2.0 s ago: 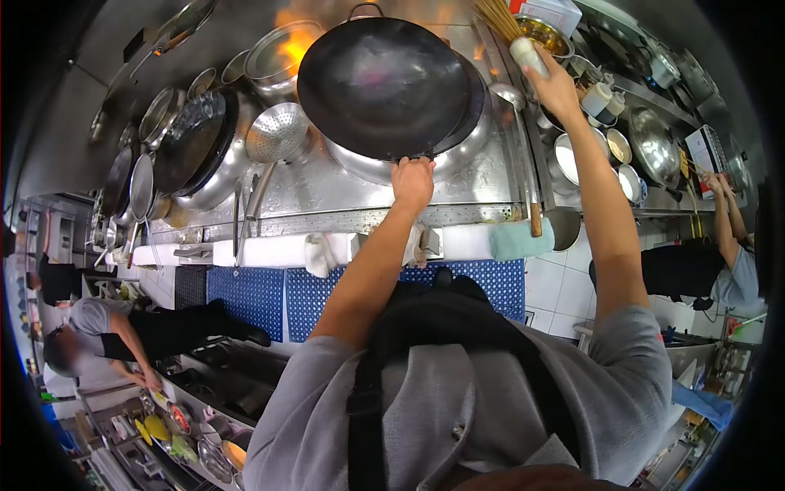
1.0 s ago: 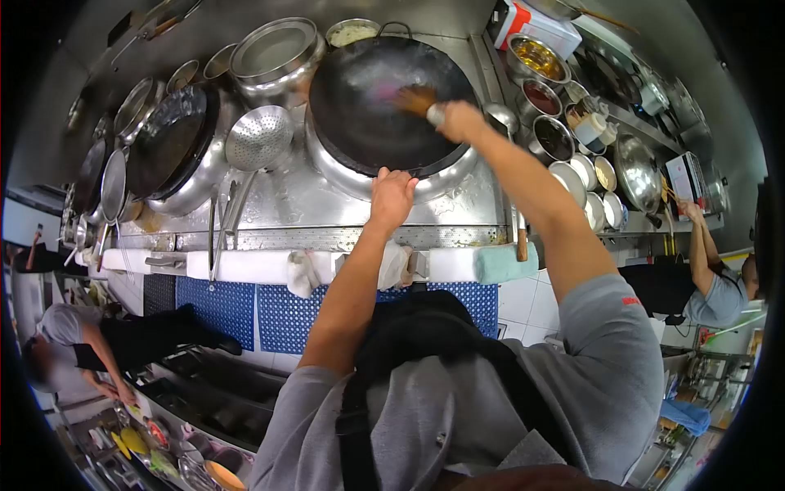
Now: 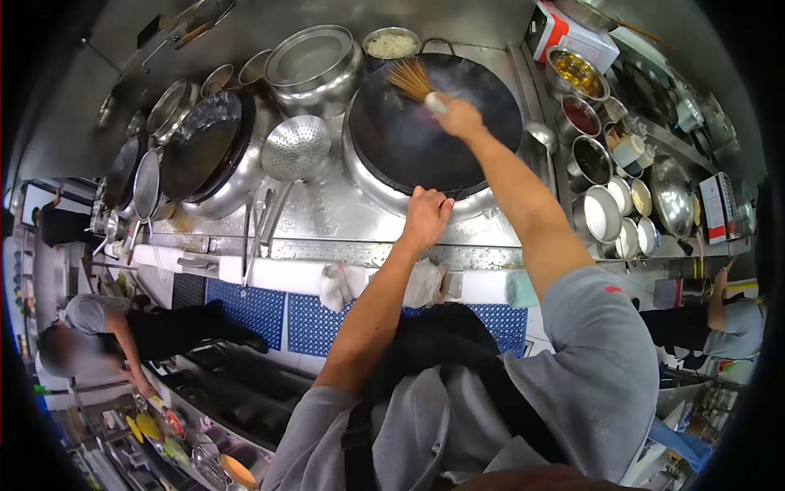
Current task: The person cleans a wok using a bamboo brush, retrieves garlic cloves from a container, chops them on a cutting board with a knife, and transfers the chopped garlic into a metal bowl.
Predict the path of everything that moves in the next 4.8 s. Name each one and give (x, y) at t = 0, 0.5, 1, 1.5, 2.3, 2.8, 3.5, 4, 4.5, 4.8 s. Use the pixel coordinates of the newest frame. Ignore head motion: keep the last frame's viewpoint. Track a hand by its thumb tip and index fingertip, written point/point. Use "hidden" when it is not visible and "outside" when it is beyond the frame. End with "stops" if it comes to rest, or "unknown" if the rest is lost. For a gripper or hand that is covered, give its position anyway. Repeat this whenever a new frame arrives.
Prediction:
black wok: (435, 125) (429, 126) (402, 124) (400, 125) (434, 125) (430, 125) (425, 125) (429, 125) stops
bamboo wok brush: (421, 90) (574, 110) (526, 228) (528, 228) (539, 214) (431, 79) (490, 124) (538, 107) (522, 109) (405, 162)
left hand: (451, 200)/(444, 208) (465, 209)/(455, 211) (481, 204)/(473, 206) (477, 206)/(474, 207) (456, 203)/(448, 207) (446, 201)/(440, 208) (445, 201)/(441, 206) (450, 210)/(445, 204) (454, 204)/(445, 207) (453, 199)/(444, 205)
right hand: (432, 117)/(434, 103) (576, 145)/(586, 126) (523, 277)/(535, 251) (524, 276)/(542, 252) (546, 268)/(559, 241) (441, 105)/(455, 87) (509, 144)/(506, 122) (564, 126)/(552, 103) (542, 127)/(533, 106) (444, 178)/(431, 150)

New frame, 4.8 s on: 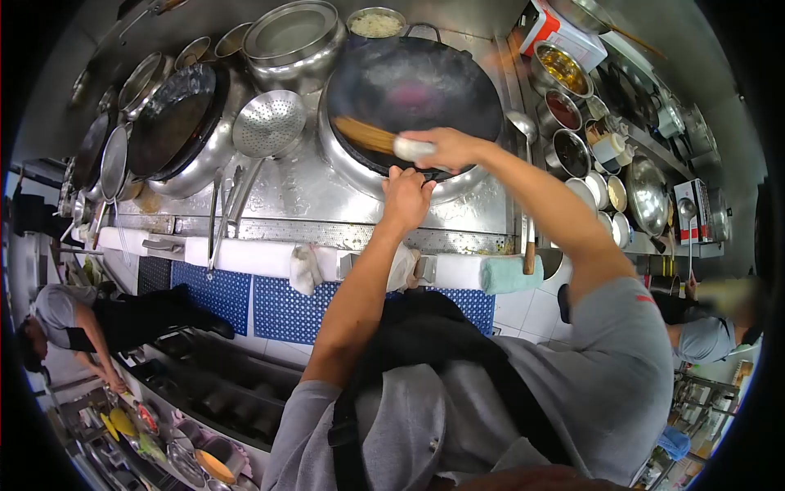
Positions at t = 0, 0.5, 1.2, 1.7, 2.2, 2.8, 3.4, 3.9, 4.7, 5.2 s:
black wok: (415, 104) (421, 102) (435, 112) (425, 107) (410, 114) (410, 114) (410, 114) (410, 114) hidden hidden
bamboo wok brush: (383, 141) (392, 144) (510, 222) (510, 221) (510, 221) (510, 221) (510, 221) hidden hidden hidden
left hand: (433, 181)/(424, 187) (430, 184)/(419, 191) (431, 188)/(419, 195) (445, 184)/(428, 193) (446, 202)/(439, 193) (338, 339)/(337, 336) (383, 380)/(395, 373) (451, 404)/(458, 397) (515, 401)/(513, 386) (557, 423)/(554, 414)
right hand: (425, 159)/(413, 130) (447, 165)/(426, 137) (517, 268)/(533, 248) (430, 290)/(431, 271) (462, 293)/(461, 293) (526, 245)/(530, 246) (365, 370)/(359, 375) (411, 382)/(405, 385) (486, 440)/(486, 439) (524, 458)/(521, 456)

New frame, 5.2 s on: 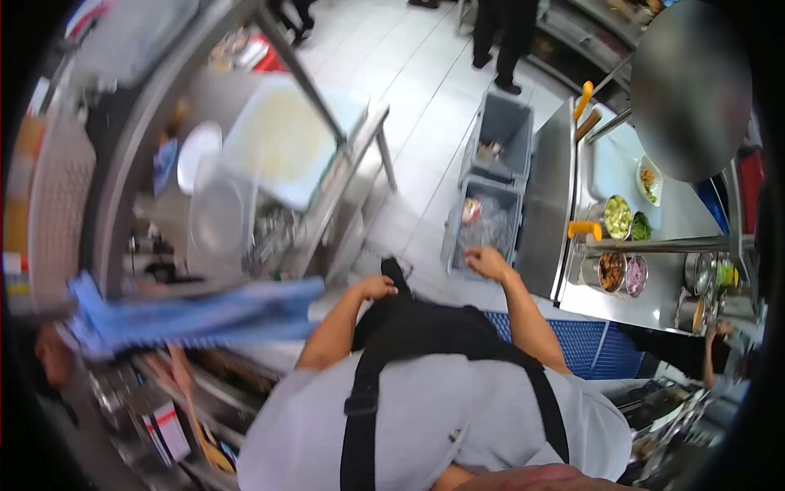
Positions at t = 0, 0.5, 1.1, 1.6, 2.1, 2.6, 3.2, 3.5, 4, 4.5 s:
left hand: (401, 293)/(390, 287) (446, 123)/(449, 118) (378, 87)/(380, 90) (422, 49)/(422, 54) (559, 9)/(564, 18) (581, 71)/(579, 73) (659, 125)/(656, 126) (690, 157)/(688, 159) (722, 177)/(721, 180) (743, 217)/(743, 220)
right hand: (467, 260)/(464, 254) (460, 215)/(459, 215) (495, 159)/(493, 161) (516, 74)/(514, 77) (570, 51)/(567, 52) (642, 71)/(640, 70) (657, 163)/(654, 162) (676, 187)/(675, 184) (721, 207)/(720, 207) (725, 232)/(723, 231)

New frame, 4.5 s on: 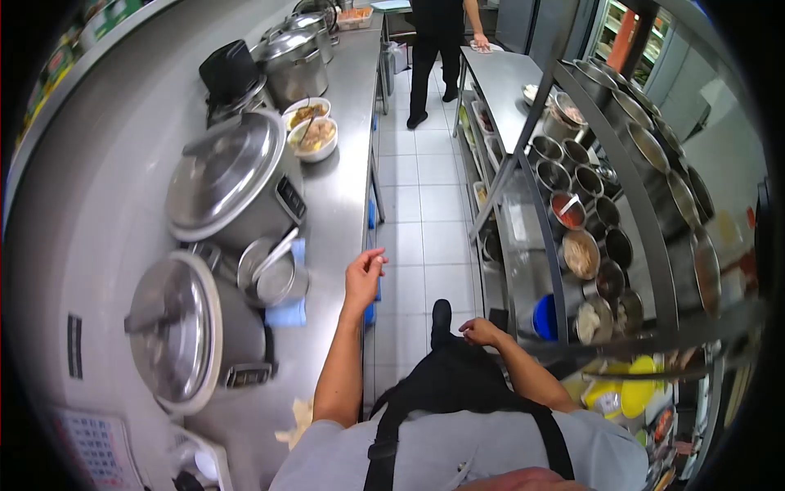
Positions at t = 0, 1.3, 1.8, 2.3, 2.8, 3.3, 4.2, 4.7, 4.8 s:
handful of peeled garlic cloves: hidden hidden hidden hidden hidden (457, 154) (540, 250) (511, 445) (493, 466)
left hand: (379, 257)/(384, 251) (408, 224)/(393, 218) (407, 221)/(393, 214) (407, 221)/(393, 214) (409, 223)/(395, 217) (415, 203)/(412, 209) (540, 252)/(537, 270) (537, 415)/(528, 414) (533, 444)/(526, 439)
right hand: (464, 332)/(459, 333) (482, 196)/(487, 197) (478, 199)/(492, 195) (479, 199)/(486, 200) (489, 199)/(493, 200) (460, 151)/(454, 149) (555, 226)/(538, 235) (526, 456)/(521, 443) (506, 476)/(504, 464)

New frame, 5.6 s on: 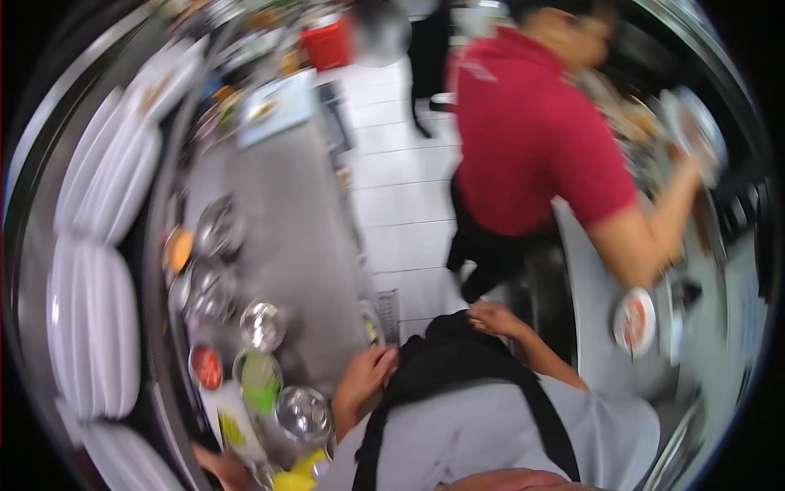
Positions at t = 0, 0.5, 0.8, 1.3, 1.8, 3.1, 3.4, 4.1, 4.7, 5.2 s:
handful of peeled garlic cloves: (478, 324) hidden hidden hidden (346, 88) (295, 118) (295, 118) (295, 118) (297, 111) (280, 120)
small white dish of food with a fork: (260, 112) (260, 112) (260, 112) (260, 112) (260, 112) (252, 116) (237, 147) (211, 188) (215, 154) (215, 154)
long knife with orange handle: hidden hidden (292, 62) (292, 62) (292, 62) (292, 62) (292, 62) (292, 62) (290, 41) (277, 67)
left hand: (394, 354)/(395, 362) (403, 209)/(404, 208) (366, 138)/(368, 139) (321, 137)/(327, 140) (286, 113)/(287, 115) (260, 124)/(258, 129) (247, 155)/(246, 160) (226, 201)/(227, 206) (300, 79)/(275, 85) (274, 94)/(267, 96)
right hand: (471, 314)/(475, 325) (463, 245)/(467, 251) (425, 181)/(431, 185) (448, 157)/(456, 160) (323, 68)/(330, 70) (258, 102)/(252, 106) (254, 101)/(247, 104) (307, 55)/(306, 57) (286, 31)/(285, 33) (294, 51)/(286, 53)

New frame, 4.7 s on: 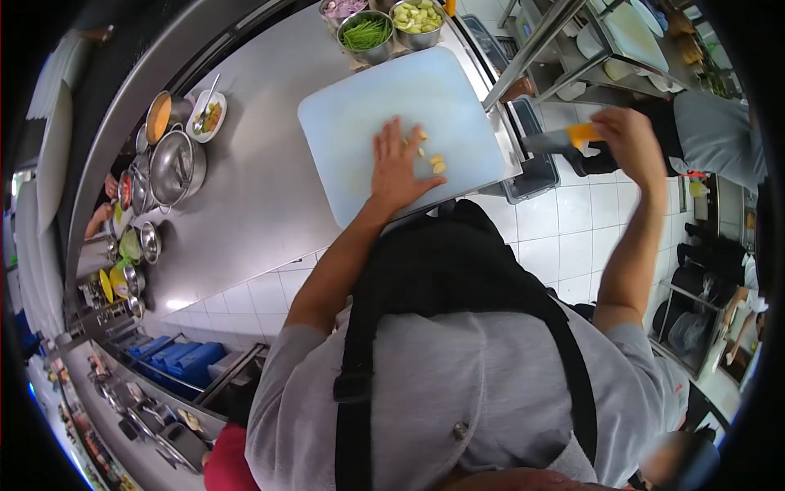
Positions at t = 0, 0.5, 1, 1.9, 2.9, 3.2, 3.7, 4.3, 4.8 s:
handful of peeled garlic cloves: (427, 152) (388, 135) (390, 139) hidden (378, 163) stops
long knife with orange handle: (567, 137) (471, 115) (430, 119) (420, 123) (406, 109) stops
left hand: (444, 179)/(418, 125) (383, 134)/(376, 121) (393, 120)/(398, 113) (400, 130)/(400, 125) stops
right hand: (599, 125)/(597, 118) (526, 155)/(522, 130) (465, 157)/(464, 132) (434, 152)/(438, 136) (429, 139)/(440, 128) (425, 139)/(436, 131) (422, 138)/(433, 130) (419, 136)/(431, 129) (422, 142)/(434, 134)

